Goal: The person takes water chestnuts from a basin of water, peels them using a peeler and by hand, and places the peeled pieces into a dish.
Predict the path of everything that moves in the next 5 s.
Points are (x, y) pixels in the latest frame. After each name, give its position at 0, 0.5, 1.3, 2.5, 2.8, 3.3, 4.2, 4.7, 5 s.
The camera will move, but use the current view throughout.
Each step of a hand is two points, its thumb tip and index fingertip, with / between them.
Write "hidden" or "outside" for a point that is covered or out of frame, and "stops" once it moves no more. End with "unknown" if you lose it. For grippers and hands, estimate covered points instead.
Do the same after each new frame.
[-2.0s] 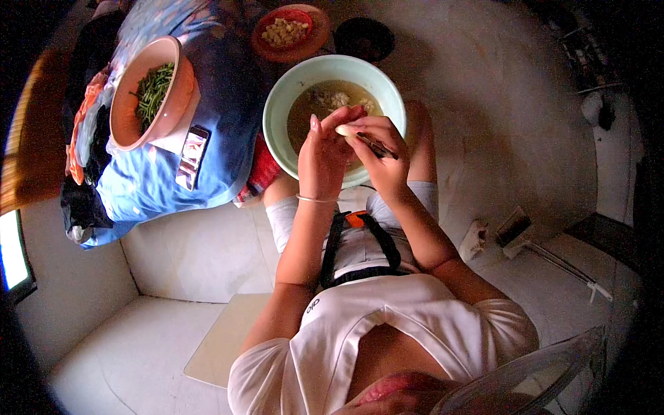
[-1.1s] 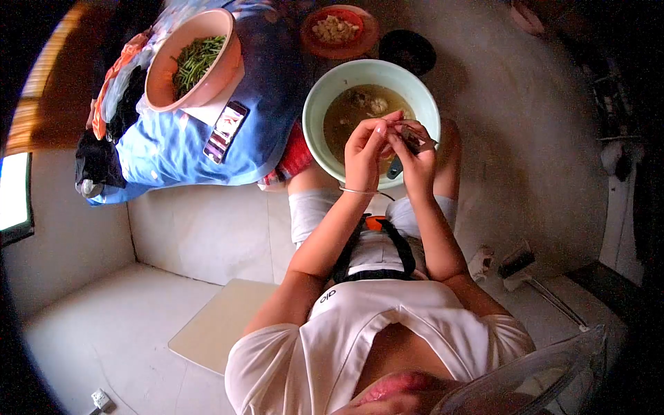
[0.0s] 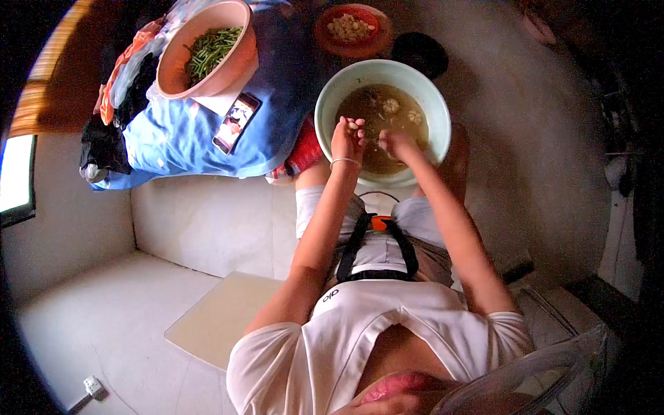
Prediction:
peeler with blue handle: hidden hidden (389, 129) (414, 152) (417, 154) (396, 142) (405, 152) hidden hidden
pale peeled water chestnut: (354, 126) (363, 126) (378, 126) (394, 131) (396, 133) (383, 132) hidden hidden hidden
left hand: (341, 114)/(350, 119) (361, 115)/(368, 113) (371, 120)/(378, 115) (374, 143)/(371, 143) (378, 130)/(372, 130) (375, 115)/(389, 117) (352, 116)/(358, 117) (355, 116)/(363, 127) (376, 122)/(377, 121)
right hand: (379, 138)/(382, 141) (390, 137)/(392, 130) (378, 126)/(382, 118) (399, 135)/(397, 128) (400, 136)/(396, 129) (382, 135)/(388, 130) (389, 121)/(390, 128) (391, 136)/(394, 136) (404, 122)/(408, 123)

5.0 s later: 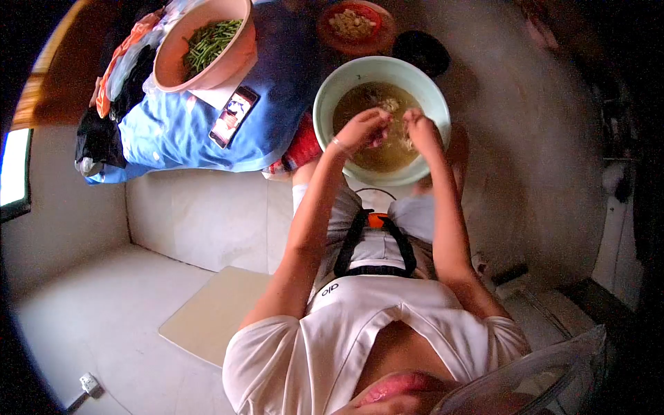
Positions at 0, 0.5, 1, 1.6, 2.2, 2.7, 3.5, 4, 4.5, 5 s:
peeler with blue handle: hidden hidden (421, 140) (424, 134) (441, 135) stops
left hand: (375, 119)/(377, 118) (349, 19)/(354, 20) (350, 13)/(354, 10) (371, 143)/(369, 131) (395, 138)/(391, 123) (414, 141)/(412, 132) (413, 153)/(407, 146) (364, 119)/(358, 102) (382, 129)/(378, 139) (392, 114)/(388, 117)
right hand: (404, 120)/(408, 120) (402, 131)/(403, 133) (419, 126)/(411, 115) (431, 117)/(420, 107) (454, 123)/(448, 109) (453, 122)/(448, 107) (451, 120)/(444, 107) stops

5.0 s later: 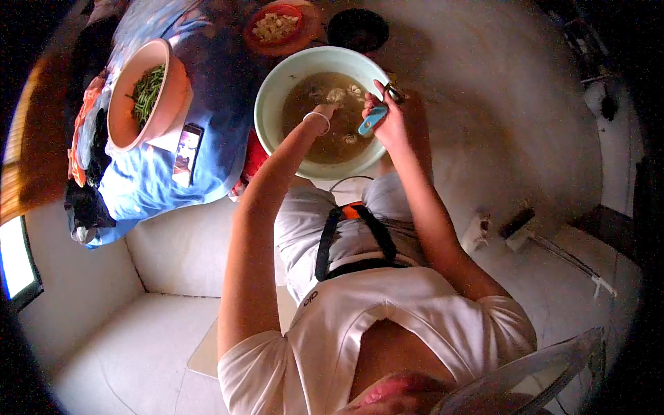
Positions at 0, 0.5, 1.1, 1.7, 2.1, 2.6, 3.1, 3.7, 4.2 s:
peeler with blue handle: (382, 108) (382, 107) (381, 109) (383, 109) (384, 110) (367, 98) (361, 106) (354, 118) (342, 106)
clump of peel scraps: hidden hidden hidden hidden (349, 83) (338, 94) (335, 109) (328, 122) (298, 123)
left hand: (337, 101)/(336, 105) (316, 76)/(321, 79) (321, 110)/(325, 110) (335, 78)/(347, 78) (343, 69)/(347, 73) (327, 85)/(333, 82) (328, 99)/(335, 94) (322, 107)/(330, 106) (282, 104)/(286, 110)
right hand: (390, 90)/(377, 79) (392, 89)/(379, 79) (390, 91)/(379, 80) (391, 91)/(379, 79) (390, 91)/(379, 80) (352, 88)/(349, 86) (343, 100)/(344, 98) (341, 112)/(339, 111) (340, 106)/(343, 108)

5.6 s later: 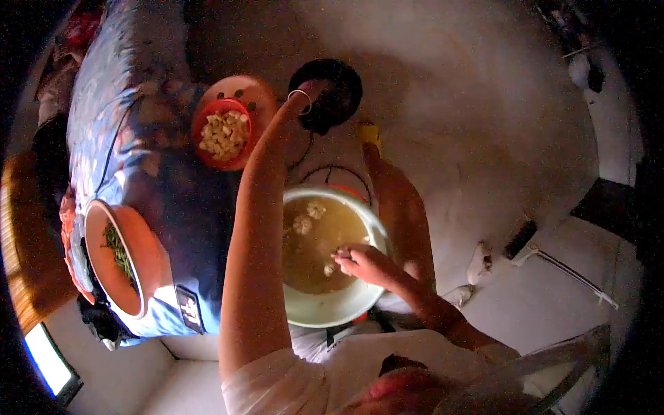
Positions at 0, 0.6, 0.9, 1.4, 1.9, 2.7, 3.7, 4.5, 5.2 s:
peeler with blue handle: hidden (349, 254) (369, 257) (351, 318) (341, 365) (322, 376) (327, 384) stops
small yellowish water chestnut: hidden hidden hidden (327, 319) (299, 348) (293, 366) (296, 368) (298, 365) (290, 357)
left hand: (322, 69)/(321, 69) (304, 60)/(305, 45) (304, 248)/(306, 242) (307, 296)/(305, 285) (288, 348)/(297, 343) (285, 370)/(291, 356) (293, 370)/(291, 367) (286, 365)/(291, 361) (286, 361)/(297, 350)
right hand: (338, 257)/(338, 252) (338, 254)/(335, 247) (355, 250)/(352, 253) (338, 319)/(330, 311) (328, 366)/(327, 360) (314, 380)/(308, 368) (318, 386)/(322, 384) (318, 382)/(314, 376) (320, 382)/(318, 376)

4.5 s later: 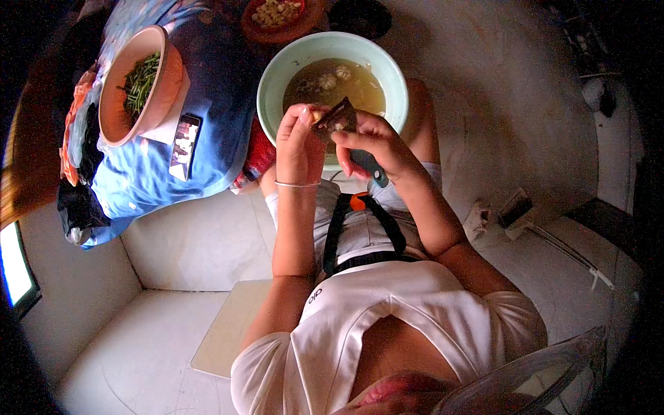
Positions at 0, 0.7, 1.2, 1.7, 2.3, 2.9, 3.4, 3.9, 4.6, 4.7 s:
peeler with blue handle: (351, 141) (352, 146) (352, 146) (355, 114) (358, 119) (366, 117) (362, 117) (370, 117) (361, 125) (363, 123)
small yellowish water chestnut: (316, 115) (308, 111) (290, 106) (319, 117) (329, 117) (337, 117) (335, 115) (331, 112) (336, 116) (337, 117)
left hand: (302, 111)/(310, 106) (302, 111)/(319, 102) (278, 109)/(298, 103) (303, 111)/(315, 106) (320, 117)/(324, 112) (329, 115)/(334, 113) (322, 112)/(329, 109) (316, 111)/(320, 107) (325, 128)/(327, 114) (323, 128)/(324, 115)
right hand: (338, 132)/(332, 135) (340, 139)/(335, 143) (340, 142)/(333, 145) (325, 116)/(327, 103) (336, 122)/(339, 107) (341, 120)/(344, 107) (342, 118)/(344, 110) (346, 111)/(341, 104) (344, 123)/(346, 110) (345, 119)/(347, 107)

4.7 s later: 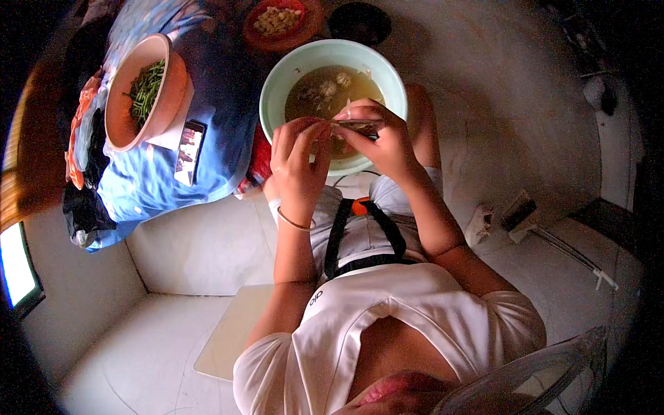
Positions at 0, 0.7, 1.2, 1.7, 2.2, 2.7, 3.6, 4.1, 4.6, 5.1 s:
peeler with blue handle: (359, 130) (368, 127) (368, 128) (387, 111) (358, 120) (369, 116) (354, 131) (389, 130) (400, 127) (395, 127)
small yellowish water chestnut: (333, 124) (338, 128) (341, 132) (363, 98) (340, 107) hidden hidden hidden hidden hidden
left hand: (321, 135)/(321, 123) (336, 132)/(326, 126) (303, 114)/(301, 115) (323, 113)/(319, 114) (336, 113)/(338, 105) (269, 32)/(267, 28) (332, 115)/(328, 104) (311, 112)/(311, 111) (330, 114)/(326, 113) (341, 127)/(341, 117)
right hand: (342, 126)/(343, 114) (348, 128)/(339, 115) (347, 129)/(337, 118) (370, 96)/(369, 92) (341, 110)/(342, 105) (357, 100)/(350, 103) (340, 127)/(335, 125) (375, 118)/(369, 114) (390, 113)/(384, 108) (386, 111)/(380, 104)

